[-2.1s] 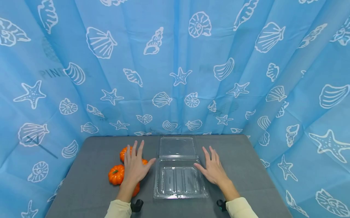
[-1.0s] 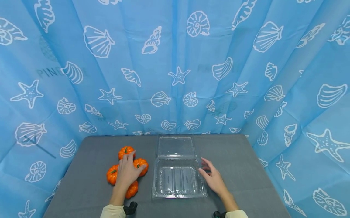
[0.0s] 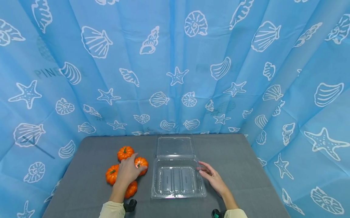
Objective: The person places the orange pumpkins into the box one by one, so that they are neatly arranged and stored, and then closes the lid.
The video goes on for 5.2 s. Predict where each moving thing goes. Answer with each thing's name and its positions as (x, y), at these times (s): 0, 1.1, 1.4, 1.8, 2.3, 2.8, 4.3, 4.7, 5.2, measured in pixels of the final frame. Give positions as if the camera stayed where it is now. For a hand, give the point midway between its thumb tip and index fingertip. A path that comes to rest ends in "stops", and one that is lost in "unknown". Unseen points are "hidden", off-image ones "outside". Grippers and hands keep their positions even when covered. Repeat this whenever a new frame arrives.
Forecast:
small orange pumpkin: (141, 165) (146, 152) (149, 153) (153, 153) (160, 152) (168, 155) (188, 178) (188, 181) (189, 182)
left hand: (145, 160) (150, 149) (152, 150) (158, 151) (162, 150) (172, 155) (191, 179) (191, 183) (193, 182)

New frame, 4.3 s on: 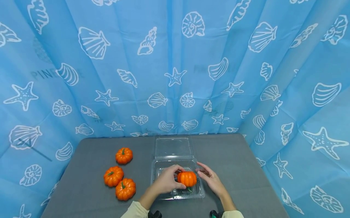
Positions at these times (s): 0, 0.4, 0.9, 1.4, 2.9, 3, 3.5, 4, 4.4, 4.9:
left hand: (190, 180) (190, 184) (192, 183) (194, 185) (189, 166) (187, 166) (178, 165) (165, 164) (155, 166) (148, 168)

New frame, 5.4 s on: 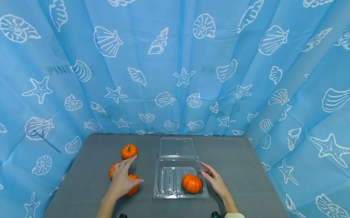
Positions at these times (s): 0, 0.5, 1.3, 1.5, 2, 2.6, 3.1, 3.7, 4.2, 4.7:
small orange pumpkin: (131, 185) (131, 185) (132, 183) (133, 183) (139, 175) (144, 165) (150, 160) (161, 159) (168, 166) (172, 173)
left hand: (144, 168) (140, 174) (143, 182) (144, 181) (148, 169) (149, 160) (154, 157) (164, 158) (171, 166) (175, 173)

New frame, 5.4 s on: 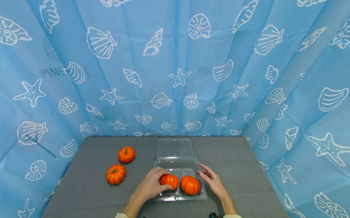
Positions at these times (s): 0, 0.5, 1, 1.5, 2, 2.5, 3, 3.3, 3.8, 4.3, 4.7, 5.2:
small orange pumpkin: (116, 174) (116, 174) (116, 174) (116, 174) (116, 174) (116, 174) (116, 174) (116, 174) (115, 172) (114, 169) (114, 167) (119, 162)
left hand: (174, 182) (175, 181) (174, 176) (172, 165) (164, 160) (156, 158) (144, 159) (138, 160) (129, 164) (125, 166) (124, 162) (129, 157)

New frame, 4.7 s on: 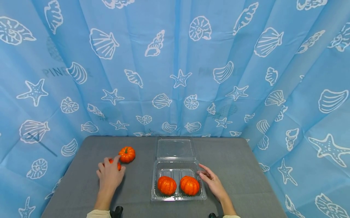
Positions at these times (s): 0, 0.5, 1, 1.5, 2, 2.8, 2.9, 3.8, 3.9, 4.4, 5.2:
small orange pumpkin: (114, 166) (120, 161) (130, 158) (138, 155) (147, 155) (161, 159) (163, 160) (166, 168) (167, 168) (167, 169) (167, 171)
left hand: (125, 162) (129, 157) (136, 155) (142, 152) (152, 152) (165, 156) (166, 157) (171, 163) (171, 163) (172, 165) (172, 167)

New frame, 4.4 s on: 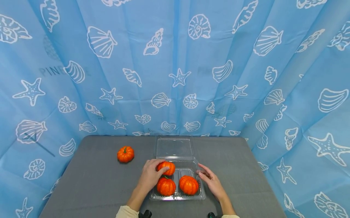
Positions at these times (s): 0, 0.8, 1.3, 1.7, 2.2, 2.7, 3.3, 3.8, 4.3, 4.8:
left hand: (171, 165) (172, 167) (171, 164) (169, 159) (167, 154) (160, 151) (149, 150) (139, 149) (135, 150) (133, 152)

